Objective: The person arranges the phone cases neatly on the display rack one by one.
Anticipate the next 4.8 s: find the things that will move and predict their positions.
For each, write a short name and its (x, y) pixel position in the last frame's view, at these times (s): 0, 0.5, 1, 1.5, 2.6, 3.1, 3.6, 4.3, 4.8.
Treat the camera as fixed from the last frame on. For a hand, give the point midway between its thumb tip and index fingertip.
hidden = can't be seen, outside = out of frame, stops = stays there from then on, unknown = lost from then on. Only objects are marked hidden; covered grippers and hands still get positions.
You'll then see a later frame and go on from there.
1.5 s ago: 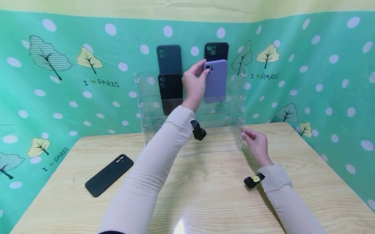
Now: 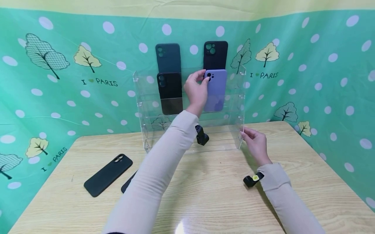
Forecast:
black phone case: (127, 185) (127, 185) (127, 185) (127, 185) (146, 179) (146, 181) (143, 184) (149, 174) (172, 149)
left hand: (206, 71) (203, 73) (189, 99) (158, 145) (149, 166) (152, 167) (152, 165) (155, 155) (171, 128)

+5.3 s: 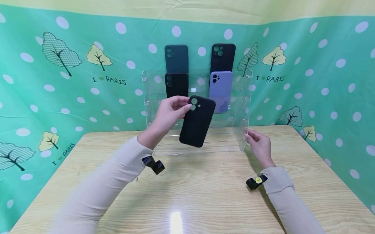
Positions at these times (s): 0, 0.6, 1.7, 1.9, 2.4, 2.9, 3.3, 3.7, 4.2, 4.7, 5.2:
black phone case: (197, 122) (215, 95) (222, 113) stops
left hand: (189, 102) (203, 78) (212, 101) (212, 102) (211, 102) (211, 103) (207, 104) (194, 112) (151, 134) (126, 150) (123, 156)

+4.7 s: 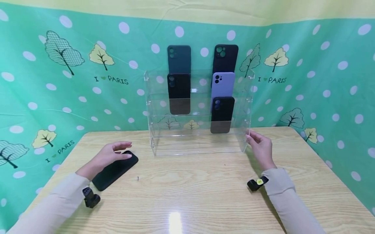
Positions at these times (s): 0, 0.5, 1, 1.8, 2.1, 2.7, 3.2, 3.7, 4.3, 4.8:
black phone case: (115, 171) (115, 171) (115, 172) (113, 173) (110, 174) (112, 168) (135, 147) (153, 114) (168, 97) (174, 109)
left hand: (127, 150) (125, 156) (125, 157) (124, 155) (120, 150) (117, 143) (132, 123) (141, 90) (149, 80) (159, 92)

